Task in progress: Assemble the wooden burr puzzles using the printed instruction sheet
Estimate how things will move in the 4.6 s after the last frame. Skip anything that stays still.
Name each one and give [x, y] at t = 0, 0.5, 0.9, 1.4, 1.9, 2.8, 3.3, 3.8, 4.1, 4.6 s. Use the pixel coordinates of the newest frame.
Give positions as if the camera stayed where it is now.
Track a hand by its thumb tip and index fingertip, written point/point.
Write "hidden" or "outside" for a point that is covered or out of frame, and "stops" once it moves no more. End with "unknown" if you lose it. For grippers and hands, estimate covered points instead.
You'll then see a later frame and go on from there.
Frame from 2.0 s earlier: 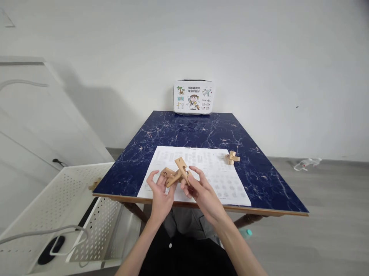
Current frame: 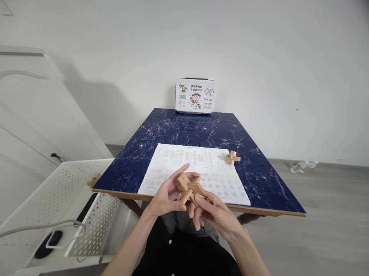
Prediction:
flat slotted wooden cross puzzle piece: [193, 188] [233, 171] [246, 168] stops
left hand: [185, 210]/[189, 166] [164, 164]/[161, 157] [154, 163]/[154, 159] [154, 164]/[154, 163] stops
right hand: [195, 195]/[190, 202] [233, 176]/[228, 179] [231, 177]/[228, 181] [218, 178]/[216, 183] [219, 177]/[217, 181] [219, 177]/[217, 182] [219, 177]/[216, 182] [219, 177]/[216, 182] [220, 177]/[216, 182] [216, 176]/[214, 181]

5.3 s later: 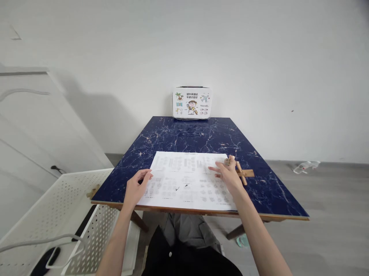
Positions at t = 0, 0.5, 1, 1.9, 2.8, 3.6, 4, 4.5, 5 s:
light wooden notched burr block: [230, 162] [202, 171] [186, 193] [187, 193] [194, 212] [192, 197] [195, 191] [192, 189] [190, 187]
light wooden notched burr block: hidden hidden hidden hidden hidden [188, 196] [160, 171] [158, 174] [158, 174]
light wooden notched burr block: hidden hidden hidden hidden hidden hidden [205, 189] [201, 185] [169, 176]
left hand: [151, 174]/[151, 172] [160, 177]/[159, 172] [190, 207]/[184, 183] [188, 202]/[189, 184] [186, 233]/[201, 198] [195, 208]/[188, 178] [167, 174]/[159, 164] [190, 193]/[190, 192] [167, 182]/[166, 182]
right hand: [216, 161]/[230, 153] [210, 172]/[205, 176] [194, 196]/[189, 193] [189, 201]/[186, 207] [193, 227]/[188, 234] [190, 209]/[187, 213] [196, 198]/[199, 211] [193, 194]/[194, 204] [192, 196]/[189, 202]

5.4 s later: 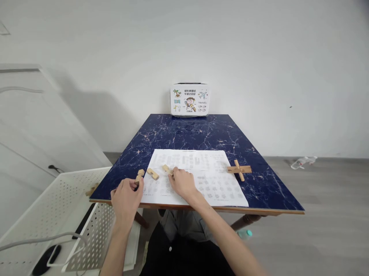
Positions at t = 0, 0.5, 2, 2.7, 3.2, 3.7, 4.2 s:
flat slotted wooden cross puzzle piece: [240, 169] [240, 169] [239, 169] [208, 180] [206, 184] [205, 179] [205, 179]
light wooden notched burr block: [167, 170] [160, 169] stops
light wooden notched burr block: [139, 177] [151, 179] [150, 170] stops
left hand: [141, 179]/[137, 185] [154, 185]/[148, 181] [153, 175]/[150, 180] [159, 175]/[156, 175] [209, 204]/[210, 172] [208, 197]/[204, 170] [209, 197]/[203, 170]
right hand: [171, 175]/[173, 175] [181, 183]/[178, 181] [224, 174]/[233, 169] [210, 184]/[222, 192] [211, 186]/[214, 188] [211, 182]/[208, 180] [212, 181]/[209, 180]

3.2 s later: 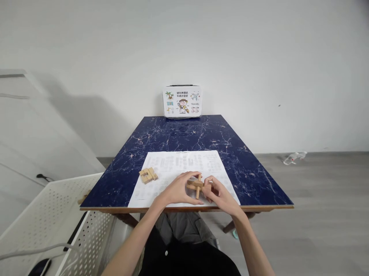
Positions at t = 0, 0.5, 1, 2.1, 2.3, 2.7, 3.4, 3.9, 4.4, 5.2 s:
flat slotted wooden cross puzzle piece: [197, 186] [196, 181] [196, 181] [196, 183] [196, 181] [197, 181] [198, 175] [196, 179] [196, 181] [198, 174]
left hand: [202, 205]/[203, 174] [201, 198]/[197, 172] [202, 199]/[196, 172] [202, 199]/[198, 173] [202, 201]/[199, 174] [202, 202]/[197, 173] [202, 204]/[197, 176] [201, 199]/[197, 172] [201, 206]/[197, 172] [195, 183]/[204, 171]
right hand: [203, 188]/[207, 190] [203, 183]/[201, 182] [204, 183]/[202, 182] [203, 184]/[202, 183] [203, 183]/[202, 182] [203, 182]/[202, 181] [209, 177]/[205, 174] [212, 178]/[212, 175] [203, 181]/[202, 182] [204, 170]/[203, 172]

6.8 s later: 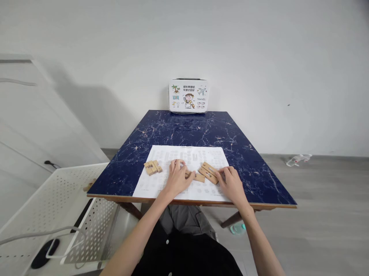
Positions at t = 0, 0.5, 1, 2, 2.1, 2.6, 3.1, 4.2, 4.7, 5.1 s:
flat slotted wooden cross puzzle piece: [212, 169] [210, 170] hidden hidden hidden hidden [157, 154] stops
flat notched wooden cross puzzle piece: [197, 176] [203, 179] hidden hidden hidden hidden [150, 161] stops
left hand: [194, 172]/[189, 175] [202, 176]/[196, 161] [219, 176]/[221, 165] [175, 168]/[176, 155] [174, 166]/[175, 156] [164, 159]/[164, 151] [164, 176]/[169, 174] [161, 173]/[164, 173] stops
right hand: [216, 173]/[218, 175] [217, 173]/[214, 170] [222, 170]/[220, 166] [222, 172]/[220, 168] [222, 172]/[220, 168] [220, 172]/[219, 169] [220, 173]/[218, 170] stops

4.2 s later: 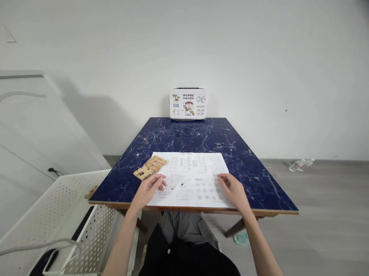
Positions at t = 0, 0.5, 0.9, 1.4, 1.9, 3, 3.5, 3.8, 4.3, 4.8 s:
light wooden notched burr block: [146, 170] [146, 170] [146, 170] [146, 170] [146, 170] [148, 171] [203, 186] [202, 186] [201, 184] [201, 182]
light wooden notched burr block: [143, 172] [143, 172] [143, 172] [143, 172] [143, 172] [145, 173] [199, 188] stops
light wooden notched burr block: [139, 175] [139, 175] [139, 175] [139, 175] [139, 175] [141, 175] [195, 190] [193, 188] [191, 186] [190, 185]
left hand: [163, 179]/[166, 179] [163, 178]/[166, 179] [163, 179]/[166, 179] [163, 179]/[166, 179] [161, 180]/[163, 179] [152, 175]/[143, 166] [206, 196]/[203, 178] [202, 201]/[196, 177] [195, 198]/[192, 178] [194, 196]/[190, 177]
right hand: [220, 179]/[218, 178] [220, 179]/[218, 178] [220, 179]/[218, 178] [220, 179]/[218, 178] [220, 179]/[218, 178] [221, 179]/[219, 178] [221, 178]/[219, 178] [220, 179]/[218, 178] [202, 192]/[202, 188] [208, 182]/[201, 187]

